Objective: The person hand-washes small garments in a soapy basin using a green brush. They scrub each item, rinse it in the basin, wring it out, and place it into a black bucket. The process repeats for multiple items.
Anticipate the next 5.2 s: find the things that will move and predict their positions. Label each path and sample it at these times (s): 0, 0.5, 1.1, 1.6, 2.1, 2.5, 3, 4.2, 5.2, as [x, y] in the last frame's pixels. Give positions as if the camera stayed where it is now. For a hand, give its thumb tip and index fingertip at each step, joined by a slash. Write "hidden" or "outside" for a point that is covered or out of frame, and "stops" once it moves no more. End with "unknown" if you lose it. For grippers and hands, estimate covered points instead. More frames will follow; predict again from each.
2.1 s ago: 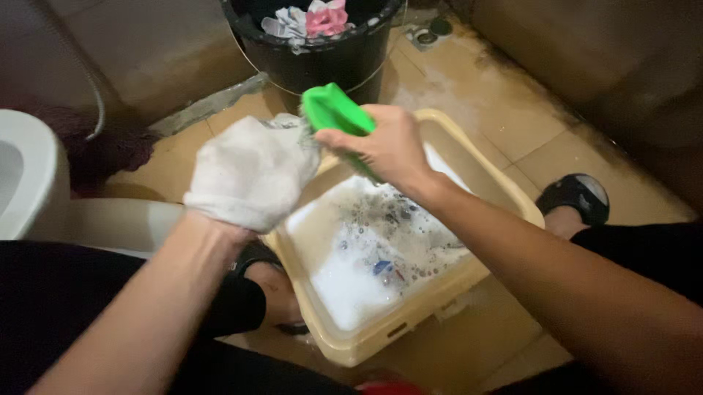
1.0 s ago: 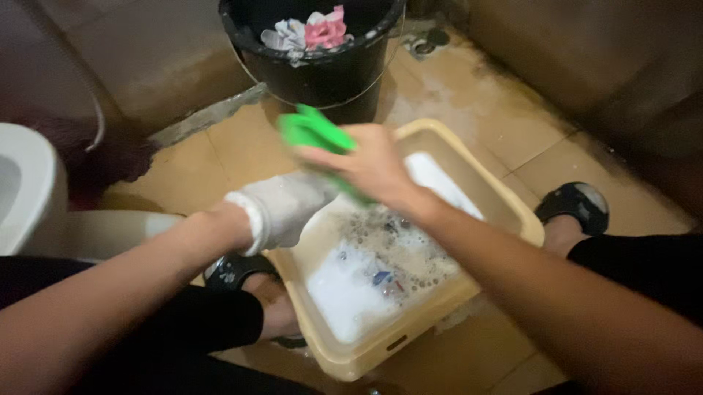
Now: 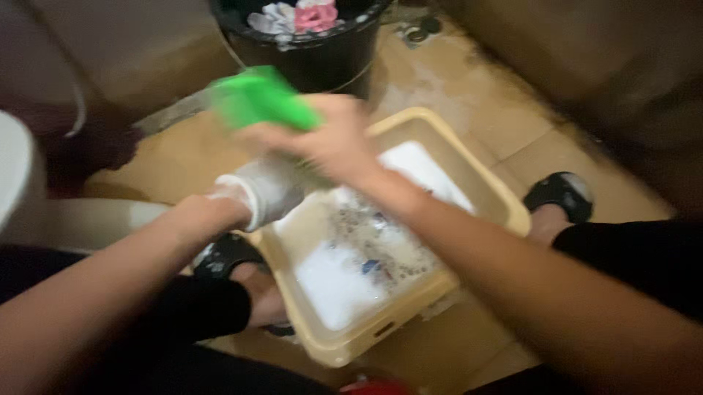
green scrub brush: [264, 106] [262, 131] [245, 158] [239, 91] [234, 122] [197, 136] [220, 186] [297, 132] [336, 127]
white sock with dark lettering: [264, 190] [290, 207] [257, 221] [214, 163] [231, 185] [252, 204] hidden [246, 199] [240, 192]
left hand: [306, 188]/[325, 159] [308, 212]/[337, 196] [297, 203]/[311, 203] [234, 78]/[247, 71] [277, 116]/[286, 112] [262, 107]/[271, 122] [265, 149]/[284, 151] [260, 158]/[284, 156] [294, 173]/[304, 164]
right hand: [249, 144]/[263, 128] [254, 119]/[276, 148] [250, 185]/[266, 170] [256, 123]/[278, 109] [237, 161]/[246, 89] [261, 175]/[276, 138] [244, 222]/[267, 172] [285, 159]/[292, 144] [322, 148]/[329, 141]

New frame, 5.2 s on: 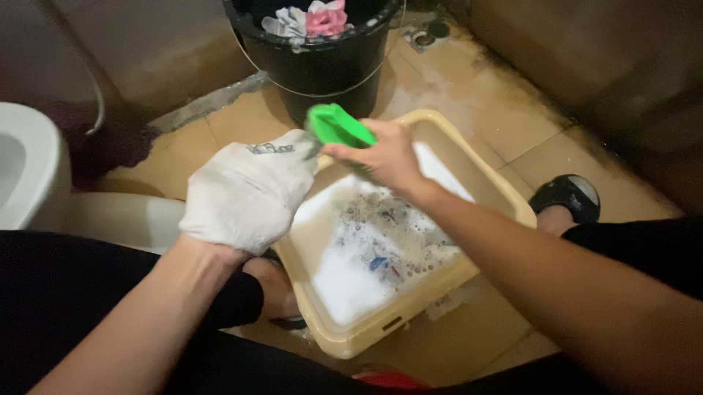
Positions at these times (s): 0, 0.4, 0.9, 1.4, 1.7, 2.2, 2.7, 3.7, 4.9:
green scrub brush: [341, 132] [306, 103] [321, 88] [349, 111] [190, 30] [166, 173] [297, 54] [352, 69] [306, 138]
white sock with dark lettering: [250, 192] [253, 176] [265, 162] [250, 152] [201, 157] [263, 113] [200, 146] [317, 170] [305, 203]
left hand: [301, 174]/[311, 166] [289, 170]/[286, 177] [310, 147]/[303, 154] [312, 124]/[302, 117] [262, 100]/[279, 97] [273, 138]/[290, 133] [256, 132]/[250, 118] [345, 152]/[359, 129] [351, 207]/[374, 195]
right hand: [327, 151]/[333, 144] [299, 138]/[310, 116] [308, 119]/[319, 103] [338, 146]/[345, 124] [248, 107]/[260, 78] [246, 202]/[261, 151] [300, 86]/[318, 81] [324, 105]/[335, 108] [304, 158]/[325, 161]

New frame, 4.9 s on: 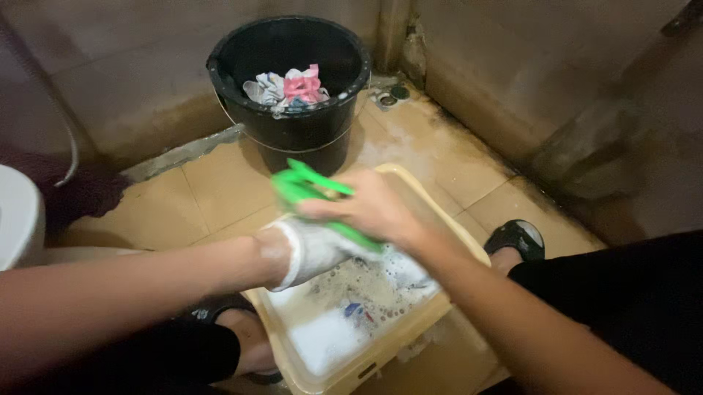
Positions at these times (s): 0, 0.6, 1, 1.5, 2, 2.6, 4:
green scrub brush: [319, 197] [387, 177] [367, 200] [403, 241] stops
white sock with dark lettering: [313, 249] [293, 220] [293, 217] [305, 194] [316, 185] [317, 190] [373, 244]
left hand: [353, 253]/[373, 242] [319, 197]/[329, 206] [314, 180]/[314, 183] [318, 173]/[344, 167] [306, 162]/[336, 156] [316, 169]/[341, 163] [365, 219]/[370, 228]
right hand: [315, 213]/[332, 213] [359, 183]/[367, 172] [356, 224]/[364, 201] [308, 225]/[321, 193] [290, 240]/[301, 222] [290, 244]/[300, 226] [369, 157]/[370, 198]

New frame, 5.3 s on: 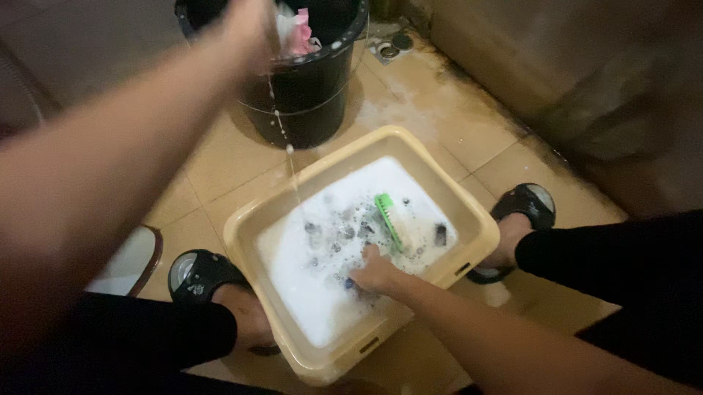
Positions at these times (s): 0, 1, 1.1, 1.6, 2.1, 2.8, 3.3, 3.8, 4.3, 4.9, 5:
white sock with dark lettering: [280, 27] hidden hidden hidden [210, 39] stops
pale sock with gray heel and toe: hidden hidden hidden [326, 237] [308, 227] [350, 188] [321, 187] [329, 188] [348, 179] [319, 157] [314, 153]
left hand: [282, 59]/[282, 79] [320, 285]/[317, 279] [316, 282]/[311, 280] [316, 218]/[322, 229] [330, 153]/[341, 163] [351, 177]/[336, 185] [309, 172]/[326, 174] [321, 174]/[331, 170] [333, 161]/[344, 160] [308, 151]/[331, 148] [312, 155]/[330, 152]
right hand: [346, 266]/[365, 245] [349, 261]/[360, 231] [350, 270]/[355, 240] [343, 216]/[336, 231] [293, 152]/[296, 171] [352, 168]/[336, 182] [352, 177]/[338, 178] [351, 175]/[348, 175] [354, 157]/[340, 160] [316, 169]/[325, 163] [308, 174]/[313, 168]

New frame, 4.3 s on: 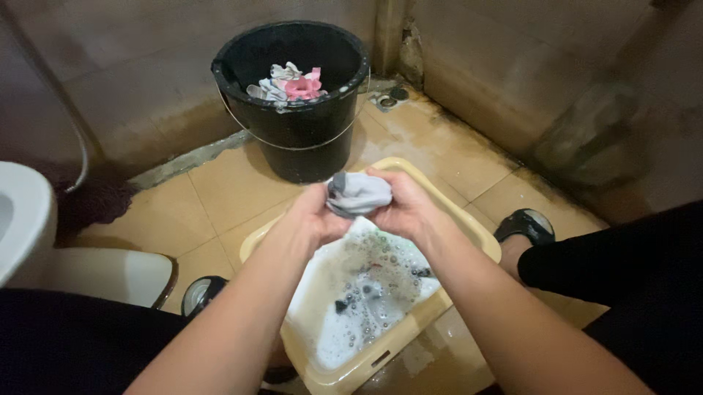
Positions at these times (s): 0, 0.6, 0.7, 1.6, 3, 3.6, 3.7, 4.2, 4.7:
green scrub brush: [379, 236] [379, 236] [379, 236] [379, 236] [298, 126] [330, 142] [370, 141] [310, 151] [264, 125]
pale sock with gray heel and toe: [358, 194] [335, 171] [331, 169] [320, 171] hidden [284, 151] [306, 141] [269, 158] [276, 195]
left hand: [344, 180]/[354, 178] [326, 168]/[345, 165] [328, 173]/[343, 170] [323, 152]/[331, 151] [293, 134]/[324, 131] [279, 129]/[305, 127] [286, 124]/[309, 123] [295, 134]/[308, 138] [303, 118]/[325, 121]
right hand: [363, 175]/[351, 177] [334, 179]/[341, 175] [328, 183]/[331, 178] [388, 249]/[396, 246] [307, 150]/[323, 143] [317, 153]/[328, 156] [347, 143]/[355, 160] [297, 181]/[304, 184] [267, 145]/[292, 105]

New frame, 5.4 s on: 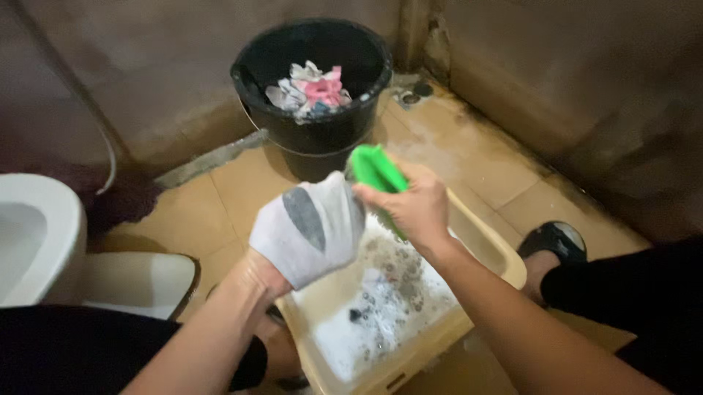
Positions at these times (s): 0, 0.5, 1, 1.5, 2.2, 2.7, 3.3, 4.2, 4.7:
green scrub brush: [379, 179] [349, 138] [297, 139] [222, 170] [360, 181] [314, 185] [294, 173] [305, 199] [305, 201]
pale sock with gray heel and toe: [310, 228] [299, 222] [293, 228] [300, 163] [290, 200] [281, 172] [260, 229] [264, 237] [280, 244]
left hand: [333, 232]/[334, 229] [347, 203]/[351, 200] [309, 188]/[331, 182] [265, 170]/[286, 161] [281, 164]/[301, 160] [316, 146]/[326, 142] [339, 183]/[331, 169] [336, 203]/[335, 184] [337, 180]/[346, 176]
right hand: [343, 191]/[360, 143] [302, 165]/[320, 108] [289, 183]/[304, 133] [259, 212]/[273, 152] [321, 194]/[345, 145] [289, 220]/[293, 228] [288, 185]/[303, 133] [305, 210]/[314, 153] [298, 225]/[298, 157]

